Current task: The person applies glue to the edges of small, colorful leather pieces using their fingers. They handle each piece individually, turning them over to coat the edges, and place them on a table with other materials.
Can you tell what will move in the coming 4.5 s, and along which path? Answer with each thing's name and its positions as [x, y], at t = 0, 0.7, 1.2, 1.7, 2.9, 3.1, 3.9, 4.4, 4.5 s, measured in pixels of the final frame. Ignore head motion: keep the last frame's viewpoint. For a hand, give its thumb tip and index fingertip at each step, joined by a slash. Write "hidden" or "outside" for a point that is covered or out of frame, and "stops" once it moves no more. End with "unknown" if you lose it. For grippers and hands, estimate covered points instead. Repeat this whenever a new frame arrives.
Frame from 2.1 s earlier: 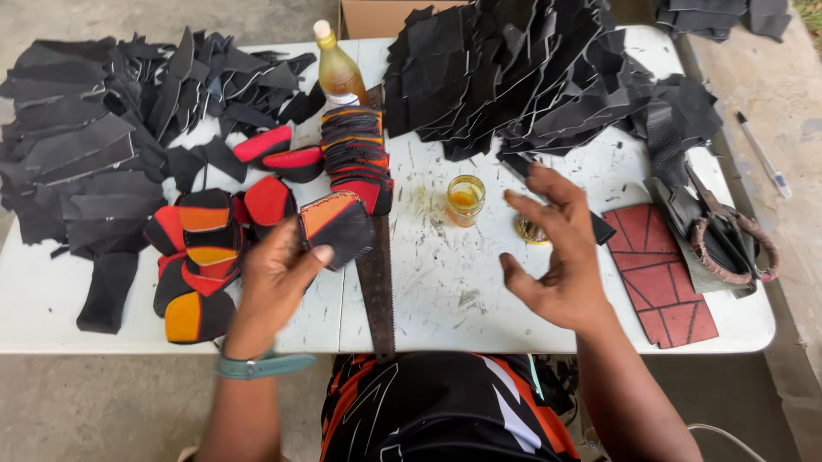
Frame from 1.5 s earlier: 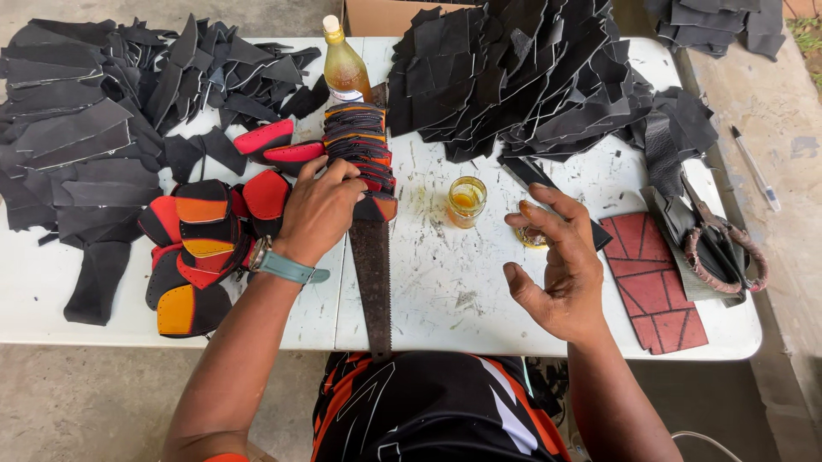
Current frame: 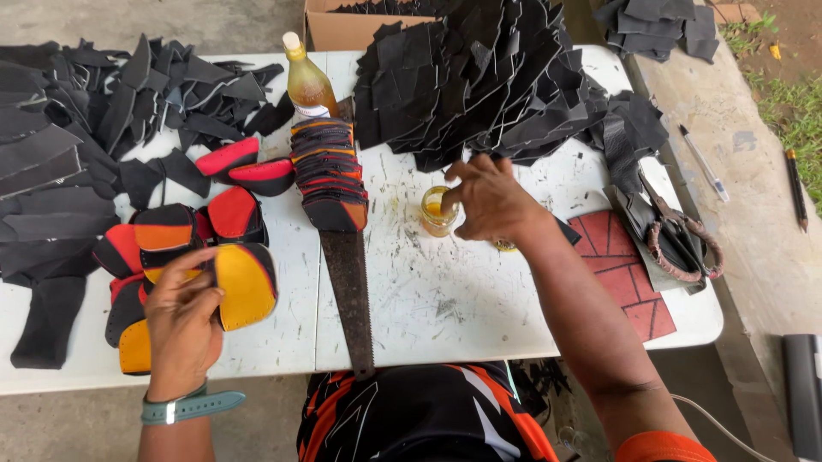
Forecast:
yellow and black leather piece: [245, 285] [389, 289] [386, 301] [401, 315] [395, 316] [391, 314] [387, 313] stops
left hand: [225, 287]/[217, 256] [382, 275]/[380, 264] [380, 284]/[384, 273] [402, 303]/[404, 289] [398, 303]/[396, 290] [390, 300]/[391, 287] [382, 295]/[385, 282] [381, 292]/[386, 278] [382, 285]/[389, 276]
right hand: [465, 238]/[443, 214] [459, 233]/[471, 158] [455, 269]/[452, 209] [440, 334]/[411, 283] [451, 333]/[416, 298] [466, 346]/[431, 302] [457, 377]/[438, 339] [458, 343]/[420, 308] [453, 355]/[419, 303]

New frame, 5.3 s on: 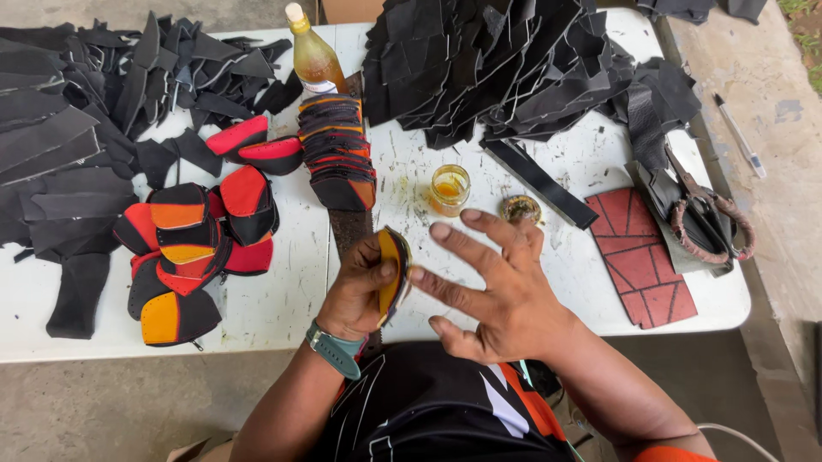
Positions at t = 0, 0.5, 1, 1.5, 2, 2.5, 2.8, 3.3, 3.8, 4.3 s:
yellow and black leather piece: [392, 275] [358, 257] [382, 245] [395, 254] [379, 245] [361, 242] [373, 241] [375, 235] [359, 226] [371, 222]
left hand: [391, 264]/[395, 245] [355, 251]/[360, 233] [380, 246]/[385, 214] [395, 256]/[401, 230] [379, 245]/[383, 216] [363, 255]/[364, 222] [374, 249]/[375, 226] [374, 242]/[375, 222] [358, 234]/[358, 213] [368, 233]/[368, 222]
right hand: [438, 316]/[416, 273] [479, 224]/[451, 200] [482, 243]/[461, 209] [445, 267]/[426, 208] [449, 270]/[439, 247] [469, 208]/[456, 189] [452, 302]/[420, 252] [428, 289]/[406, 221] [470, 221]/[456, 188] [479, 240]/[466, 216]

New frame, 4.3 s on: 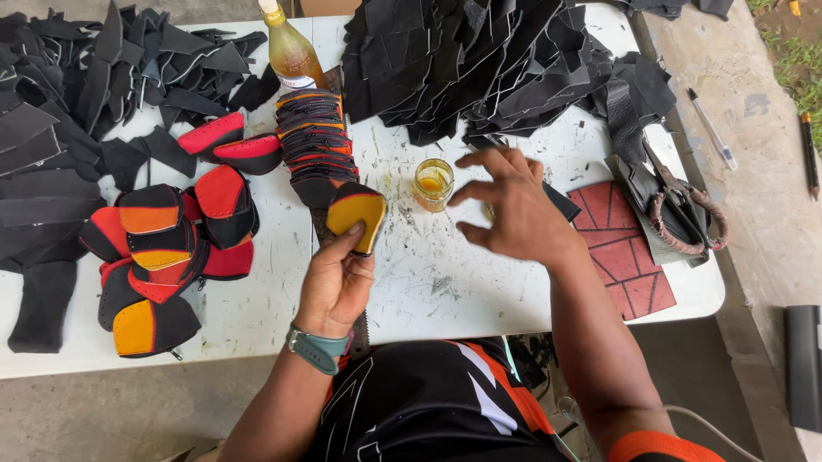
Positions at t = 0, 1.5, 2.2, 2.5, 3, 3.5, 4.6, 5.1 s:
right hand: [467, 235]/[455, 210] [427, 265]/[401, 218] [436, 243]/[397, 213] [433, 260]/[392, 236] [435, 247]/[384, 226] [432, 272]/[387, 249] [430, 266]/[389, 242] [431, 263]/[384, 242]

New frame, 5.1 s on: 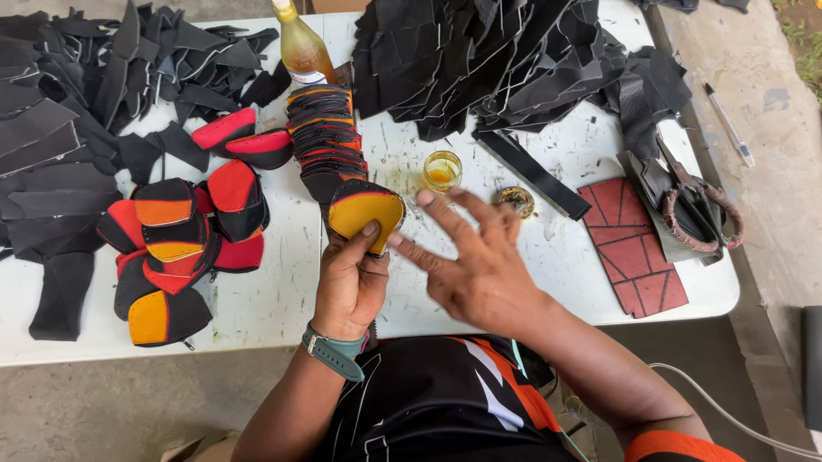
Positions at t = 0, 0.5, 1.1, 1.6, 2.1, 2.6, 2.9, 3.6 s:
yellow and black leather piece: [367, 216] [378, 235] [351, 271] [398, 309] [425, 324] [402, 304] [393, 289] [375, 272]
left hand: [369, 228]/[363, 207] [373, 242]/[378, 221] [341, 274]/[331, 268] [391, 314]/[371, 312] [417, 330]/[409, 326] [398, 312]/[382, 304] [388, 297]/[377, 288] [382, 286]/[366, 274]
right hand: [438, 262]/[391, 240] [445, 273]/[406, 246] [465, 208]/[442, 178] [465, 238]/[451, 206] [479, 308]/[436, 270] [487, 304]/[457, 279] [480, 330]/[442, 291] [453, 317]/[423, 264]

